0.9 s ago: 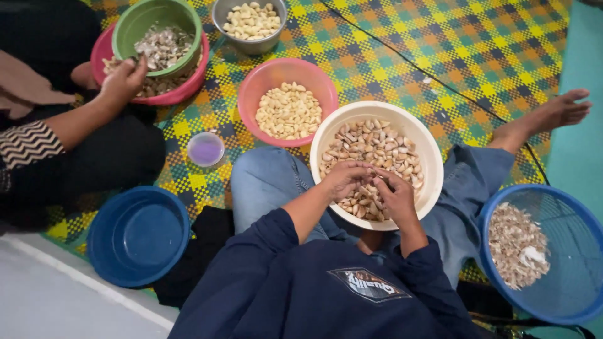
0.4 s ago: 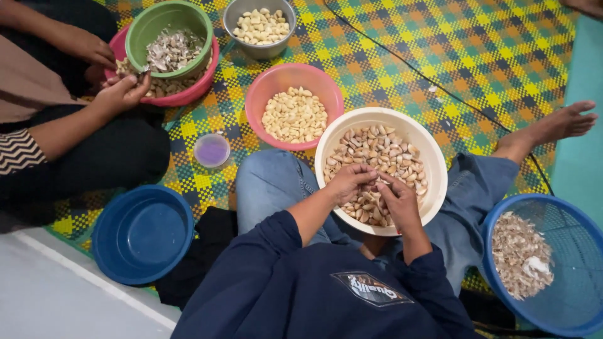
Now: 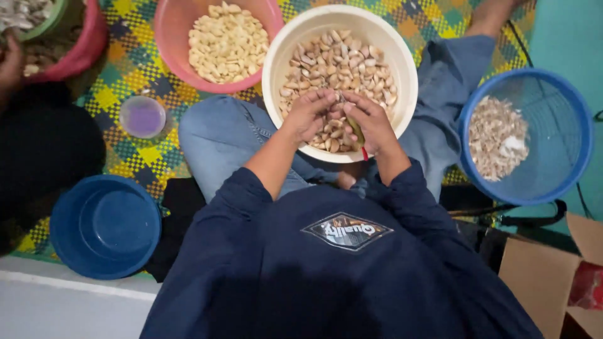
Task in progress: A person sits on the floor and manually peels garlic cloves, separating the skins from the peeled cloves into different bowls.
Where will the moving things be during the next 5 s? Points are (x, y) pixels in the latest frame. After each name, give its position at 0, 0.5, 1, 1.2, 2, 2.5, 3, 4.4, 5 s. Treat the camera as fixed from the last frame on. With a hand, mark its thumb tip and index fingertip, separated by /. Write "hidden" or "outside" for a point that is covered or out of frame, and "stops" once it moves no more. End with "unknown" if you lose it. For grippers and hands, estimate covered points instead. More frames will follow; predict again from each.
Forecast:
garlic clove: (338, 98) (335, 90) (333, 93) (333, 93) (334, 97) (332, 96) (330, 100) (337, 104) (337, 110)
left hand: (331, 96)/(331, 93) (327, 90)/(327, 88) (328, 89)/(327, 87) (329, 90)/(327, 87) (330, 92)/(327, 89) (329, 94)/(327, 89) (328, 99)/(325, 94) (333, 102)/(333, 94) (326, 113)/(327, 101)

